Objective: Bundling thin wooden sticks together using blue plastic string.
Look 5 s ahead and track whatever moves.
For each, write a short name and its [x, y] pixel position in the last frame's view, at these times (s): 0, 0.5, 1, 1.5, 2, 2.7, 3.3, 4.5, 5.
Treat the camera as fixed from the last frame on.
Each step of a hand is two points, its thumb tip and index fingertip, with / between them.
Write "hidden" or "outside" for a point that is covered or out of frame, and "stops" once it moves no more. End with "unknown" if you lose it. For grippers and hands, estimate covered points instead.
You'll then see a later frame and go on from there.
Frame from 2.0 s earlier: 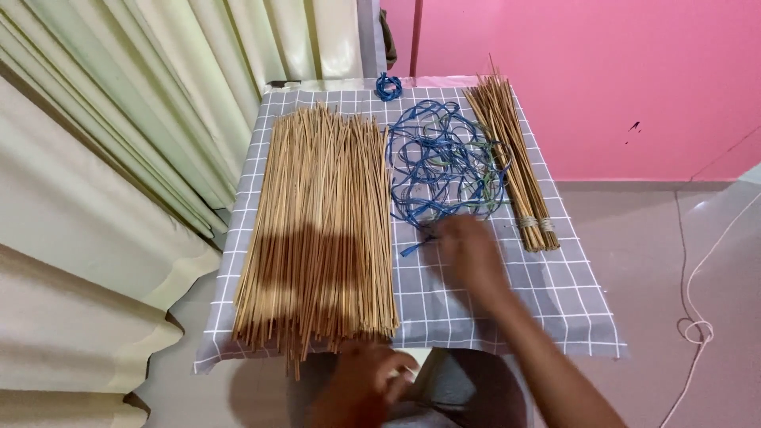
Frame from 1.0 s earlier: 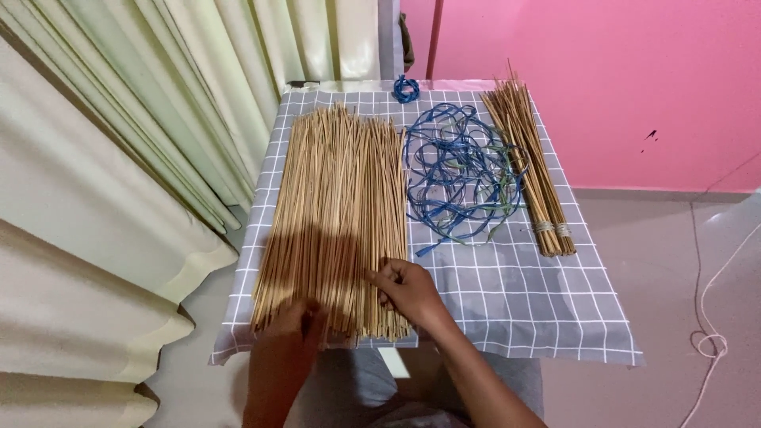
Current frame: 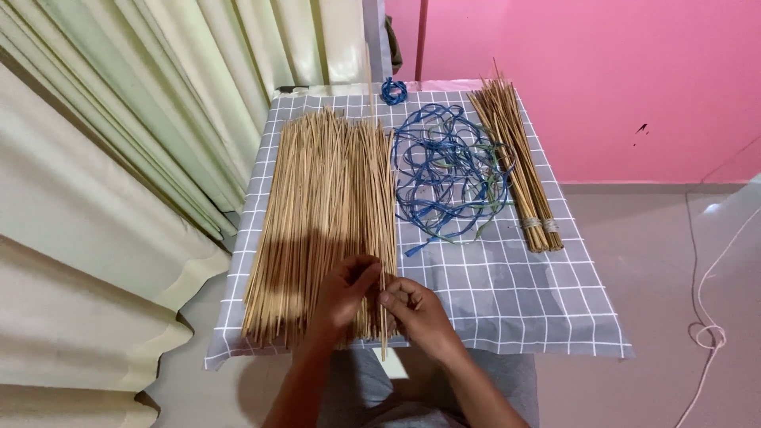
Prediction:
small bunch of thin wooden sticks: [379, 226] [381, 216] [388, 211] [395, 218] [385, 217] [414, 207] stops
left hand: [377, 271]/[382, 267] [384, 271]/[385, 264] [325, 266]/[319, 272] [319, 260]/[322, 267] [388, 277]/[390, 271] [347, 257]/[338, 267] [366, 280]/[374, 280] [315, 271]/[310, 278] [319, 263]/[322, 259]
right hand: [384, 298]/[384, 305] [396, 292]/[380, 290] [415, 293]/[401, 300] [417, 292]/[402, 300] [400, 293]/[385, 301] [422, 287]/[409, 303] [412, 289]/[392, 295] [420, 291]/[407, 306] [416, 290]/[403, 304]

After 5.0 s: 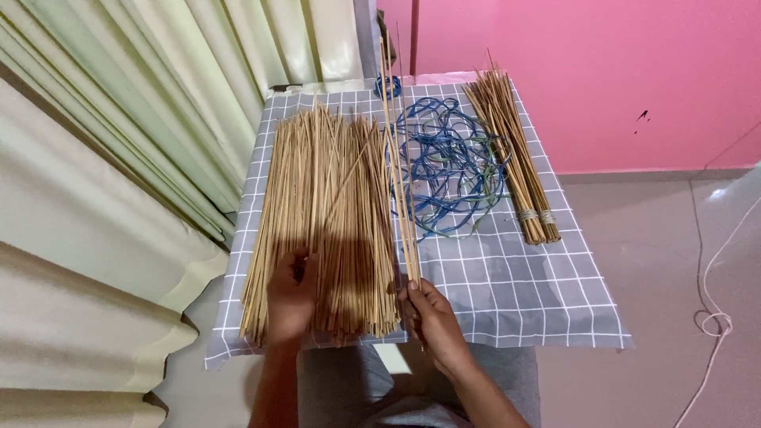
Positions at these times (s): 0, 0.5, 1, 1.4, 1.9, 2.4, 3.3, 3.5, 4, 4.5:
small bunch of thin wooden sticks: [403, 202] [420, 179] [421, 185] [431, 190] [426, 190] [424, 190] [410, 190] [412, 190] [398, 190] [400, 191]
left hand: [314, 260]/[317, 256] [385, 282]/[387, 271] [391, 273]/[391, 266] [374, 277]/[376, 263] [305, 264]/[300, 268] [298, 260]/[298, 258] [308, 269]/[300, 269] [304, 267]/[300, 270] [351, 259]/[357, 255] [319, 264]/[307, 250]
right hand: [412, 284]/[399, 298] [399, 258]/[388, 268] [401, 279]/[389, 271] [416, 280]/[407, 269] [420, 279]/[404, 289] [418, 279]/[403, 292] [411, 283]/[401, 300] [411, 282]/[405, 298] [397, 283]/[379, 289] [402, 289]/[390, 294]

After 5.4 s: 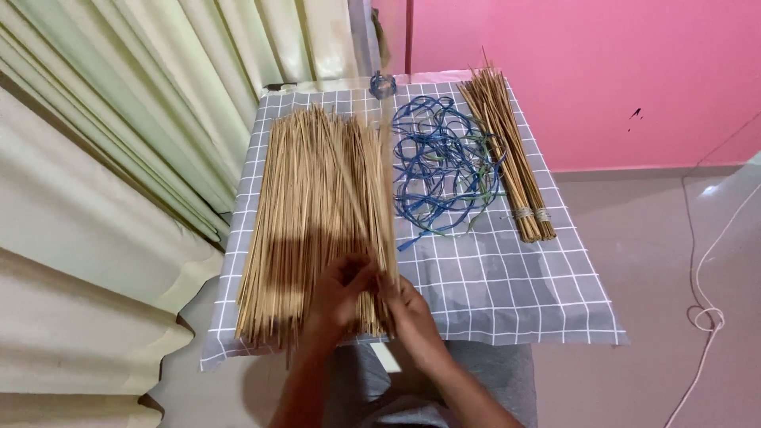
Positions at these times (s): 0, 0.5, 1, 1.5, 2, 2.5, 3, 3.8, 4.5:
small bunch of thin wooden sticks: [385, 196] [400, 196] [401, 201] [366, 196] [405, 195] [411, 201] [416, 190] [361, 190] [370, 173]
left hand: [371, 272]/[373, 264] [316, 265]/[304, 267] [306, 268]/[304, 268] [361, 265]/[363, 259] [317, 254]/[304, 260] [300, 253]/[298, 250] [352, 267]/[359, 263] [379, 268]/[374, 255] [403, 199]/[409, 184]
right hand: [388, 284]/[378, 290] [399, 291]/[391, 303] [403, 294]/[393, 305] [385, 295]/[368, 299] [398, 293]/[391, 306] [402, 290]/[390, 298] [402, 273]/[388, 277] [388, 292]/[377, 294] [395, 276]/[379, 273]

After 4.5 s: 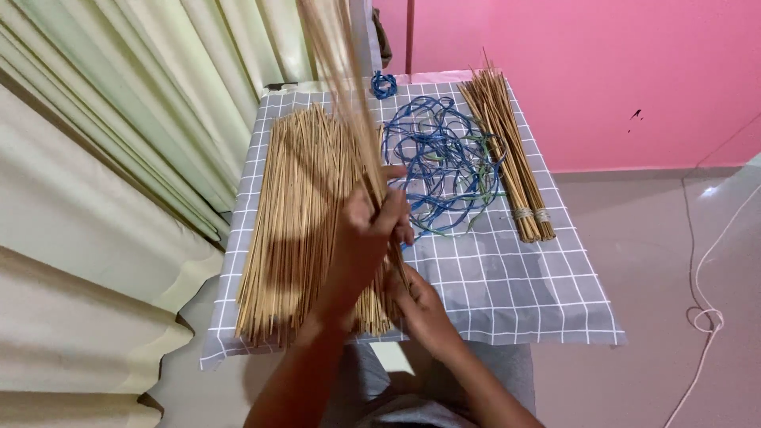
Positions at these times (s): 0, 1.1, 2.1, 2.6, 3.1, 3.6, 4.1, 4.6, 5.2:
small bunch of thin wooden sticks: [370, 172] [402, 183] [416, 190] [401, 190] [411, 195] [387, 189] [412, 201] [414, 201] [396, 185]
left hand: [403, 198]/[409, 183] [368, 235]/[369, 241] [337, 266]/[338, 261] [348, 271]/[348, 270] [309, 268]/[308, 275] [374, 271]/[374, 263] [329, 262]/[322, 264] [312, 259]/[309, 257] [366, 266]/[366, 254]
right hand: [395, 275]/[379, 273] [415, 284]/[415, 307] [411, 279]/[404, 301] [399, 291]/[390, 304] [407, 290]/[402, 307] [391, 289]/[378, 294] [400, 291]/[394, 305] [403, 291]/[397, 302] [380, 283]/[373, 288]

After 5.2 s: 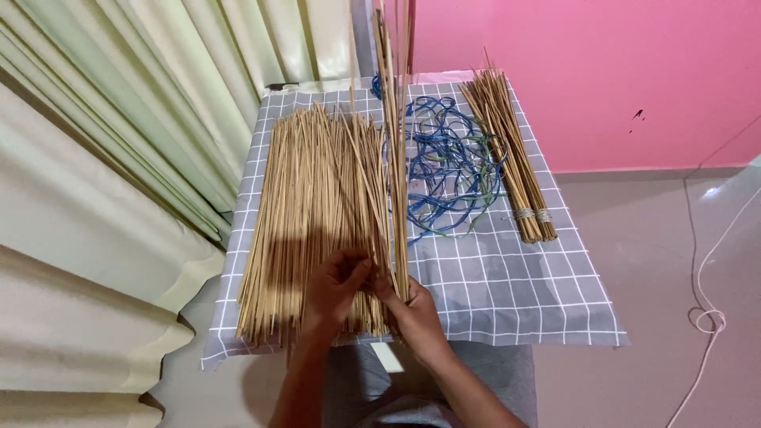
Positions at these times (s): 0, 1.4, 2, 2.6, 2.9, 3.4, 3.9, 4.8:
small bunch of thin wooden sticks: [398, 184] [424, 189] [424, 184] [411, 178] [432, 178] [439, 195] [428, 190] [436, 201]
left hand: [368, 266]/[369, 254] [321, 259]/[318, 265] [342, 262]/[343, 255] [389, 284]/[388, 286] [367, 286]/[375, 281] [322, 259]/[318, 266] [390, 297]/[391, 291] [295, 262]/[295, 268]
right hand: [383, 282]/[375, 287] [416, 280]/[400, 278] [410, 270]/[396, 277] [394, 263]/[380, 261] [412, 266]/[403, 279] [418, 273]/[412, 288] [404, 266]/[392, 277] [417, 269]/[414, 290]

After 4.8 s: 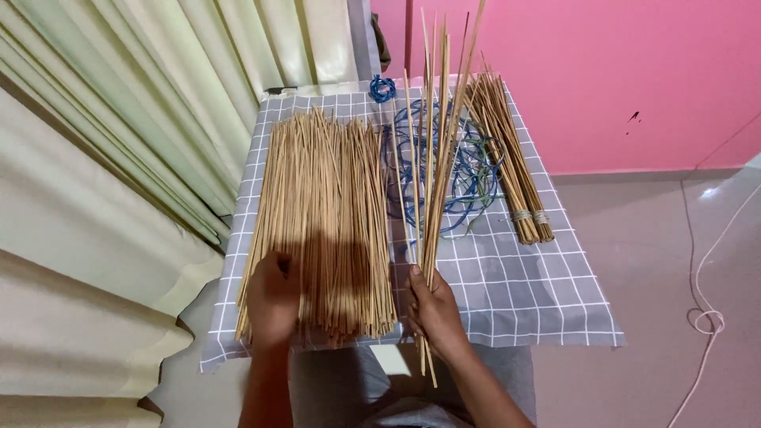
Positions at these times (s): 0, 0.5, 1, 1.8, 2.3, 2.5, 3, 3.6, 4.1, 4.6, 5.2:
small bunch of thin wooden sticks: [434, 202] [399, 196] [413, 203] [415, 203] [376, 202] [372, 202] [412, 209] [412, 208] [406, 191] [410, 191] [420, 202]
left hand: [293, 263]/[293, 269] [366, 258]/[370, 251] [294, 262]/[285, 255] [302, 246]/[300, 244] [357, 248]/[358, 235] [358, 251]/[361, 240] [297, 260]/[295, 268] [283, 259]/[278, 260] [369, 289]/[370, 284] [318, 273]/[303, 266] [292, 271]/[288, 271]
right hand: [415, 269]/[412, 291] [388, 285]/[375, 285] [400, 288]/[396, 303] [401, 283]/[395, 301] [375, 291]/[362, 298] [378, 297]/[366, 298] [399, 287]/[394, 297] [400, 286]/[394, 297] [391, 276]/[383, 289] [403, 282]/[395, 296] [406, 278]/[399, 290]

